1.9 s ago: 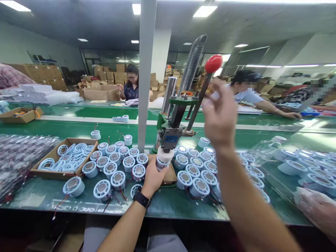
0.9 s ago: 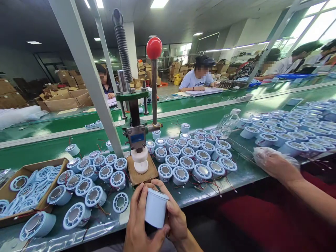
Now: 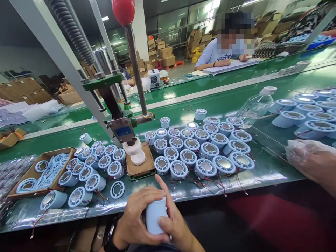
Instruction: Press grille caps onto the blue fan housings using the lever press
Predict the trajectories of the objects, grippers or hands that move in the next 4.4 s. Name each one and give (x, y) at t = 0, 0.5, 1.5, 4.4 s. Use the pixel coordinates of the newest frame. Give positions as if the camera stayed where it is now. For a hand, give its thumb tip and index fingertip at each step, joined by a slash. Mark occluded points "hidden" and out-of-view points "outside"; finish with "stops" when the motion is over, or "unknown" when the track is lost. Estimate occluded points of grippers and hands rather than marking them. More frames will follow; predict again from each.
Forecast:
blue fan housing with wires: (156, 216) (150, 202) (140, 190) (138, 187)
blue ring grille cap: hidden (150, 191) (140, 189) (136, 186)
blue fan housing with wires: (79, 197) (79, 197) (79, 197) (111, 192)
left hand: (172, 241)/(165, 196) (151, 224)/(146, 185) (137, 200)/(136, 180) (122, 203)/(120, 190)
right hand: (162, 219)/(153, 177) (145, 209)/(149, 176) (141, 198)/(138, 178) (98, 188)/(87, 174)

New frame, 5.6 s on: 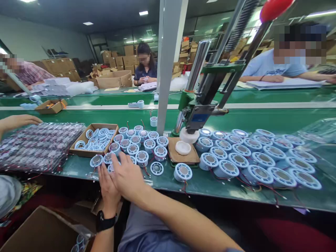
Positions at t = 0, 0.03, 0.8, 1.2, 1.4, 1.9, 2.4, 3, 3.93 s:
blue fan housing with wires: (183, 172) (183, 172) (186, 192) (164, 192) (163, 194) (170, 200) (174, 209) (171, 210) (175, 214)
blue ring grille cap: (183, 170) (183, 170) (186, 179) (163, 180) (164, 181) (169, 186) (172, 192) (169, 195) (169, 204)
left hand: (118, 173)/(105, 163) (118, 173)/(105, 163) (189, 199)/(177, 170) (177, 201)/(159, 174) (174, 202)/(159, 176) (173, 208)/(163, 180) (171, 222)/(169, 191) (168, 216)/(162, 185) (170, 208)/(174, 190)
right hand: (115, 171)/(116, 155) (122, 174)/(120, 158) (187, 194)/(201, 172) (182, 198)/(178, 176) (177, 194)/(164, 176) (177, 207)/(171, 180) (179, 221)/(175, 189) (173, 225)/(176, 188) (171, 217)/(164, 198)

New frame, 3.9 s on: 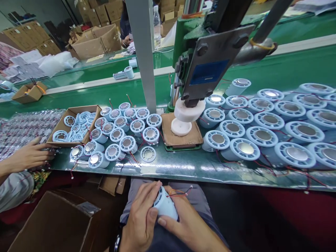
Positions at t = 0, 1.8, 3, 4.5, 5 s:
blue fan housing with wires: (165, 206) (169, 225) (171, 230) (167, 216) (167, 215)
blue ring grille cap: (158, 197) (150, 219) (147, 217) (145, 196) (146, 195)
left hand: (155, 208)/(162, 184) (133, 243)/(151, 199) (130, 228)/(150, 199) (132, 199)/(147, 184) (133, 198)/(145, 183)
right hand: (156, 217)/(152, 190) outside/(163, 200) outside/(165, 205) (168, 247)/(163, 197) (167, 242)/(163, 194)

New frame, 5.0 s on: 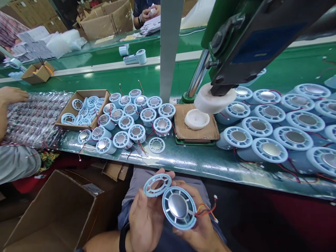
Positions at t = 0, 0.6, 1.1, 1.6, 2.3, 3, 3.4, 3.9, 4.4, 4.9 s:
blue fan housing with wires: (179, 207) (183, 218) (182, 217) (184, 219) (182, 216) (182, 217) (181, 216) (181, 191) (194, 183) (193, 183)
blue ring grille cap: (158, 185) (162, 200) (161, 200) (163, 202) (160, 200) (162, 200) (160, 199) (148, 168) (167, 161) (171, 154)
left hand: (143, 186)/(155, 172) (146, 204)/(162, 185) (140, 204)/(160, 182) (143, 207)/(158, 183) (141, 205)/(158, 181) (142, 203)/(156, 182) (142, 207)/(157, 182) (137, 169)/(145, 153) (168, 167)/(173, 153) (183, 191)/(183, 159)
right hand: (176, 232)/(173, 185) (182, 248)/(176, 193) (181, 249)/(176, 193) (183, 251)/(178, 194) (181, 244)/(176, 193) (181, 249)/(177, 194) (179, 250)/(176, 192) (195, 182)/(167, 165) (206, 177)/(190, 169) (203, 192)/(202, 172)

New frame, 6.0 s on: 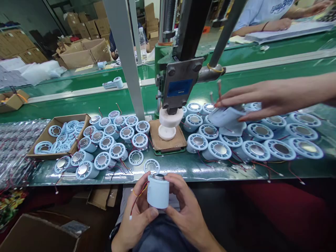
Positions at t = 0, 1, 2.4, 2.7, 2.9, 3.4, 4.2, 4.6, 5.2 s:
blue fan housing with wires: (158, 191) (157, 188) (146, 187) (145, 186) (136, 186) (135, 189) (128, 196) (120, 199) (128, 194)
blue fan housing with wires: (232, 130) (232, 130) hidden (230, 119) (208, 144) (168, 162) (106, 123) (102, 127) (103, 127)
blue fan housing with wires: (226, 117) (226, 117) (226, 117) (226, 117) (226, 117) (226, 117) (226, 117) (226, 117) (187, 126)
left hand: (155, 209)/(148, 173) (146, 192)/(158, 182) (141, 193)/(141, 176) (138, 192)/(138, 176) (126, 192)/(131, 176) (121, 193)/(132, 179) (108, 206)/(122, 186) (101, 209)/(115, 190) (113, 202)/(125, 185)
right hand: (160, 202)/(160, 179) (160, 199)/(162, 175) (215, 118)/(222, 105) (219, 121)/(220, 107) (199, 148)/(190, 132) (171, 166)/(165, 155) (106, 132)/(100, 120) (109, 135)/(104, 123) (185, 131)/(182, 118)

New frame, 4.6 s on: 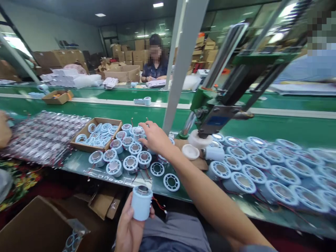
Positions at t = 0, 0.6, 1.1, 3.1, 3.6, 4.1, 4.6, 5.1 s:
blue fan housing with wires: (141, 202) (149, 201) (149, 200) (148, 129) stops
blue fan housing with wires: (214, 153) (212, 152) (178, 154) (191, 182) (193, 181) (195, 179) stops
blue ring grille cap: hidden hidden hidden hidden hidden (157, 182) (170, 196) (172, 196)
left hand: (132, 204)/(141, 191) (142, 201)/(150, 190) (139, 201)/(148, 189) (106, 129)/(105, 125) (104, 124)/(101, 121) (154, 174)/(149, 176) (168, 188)/(168, 188) (180, 222)/(172, 181)
right hand: (144, 142)/(141, 131) (210, 156)/(207, 144) (179, 156)/(179, 143) (187, 187)/(189, 175) unknown

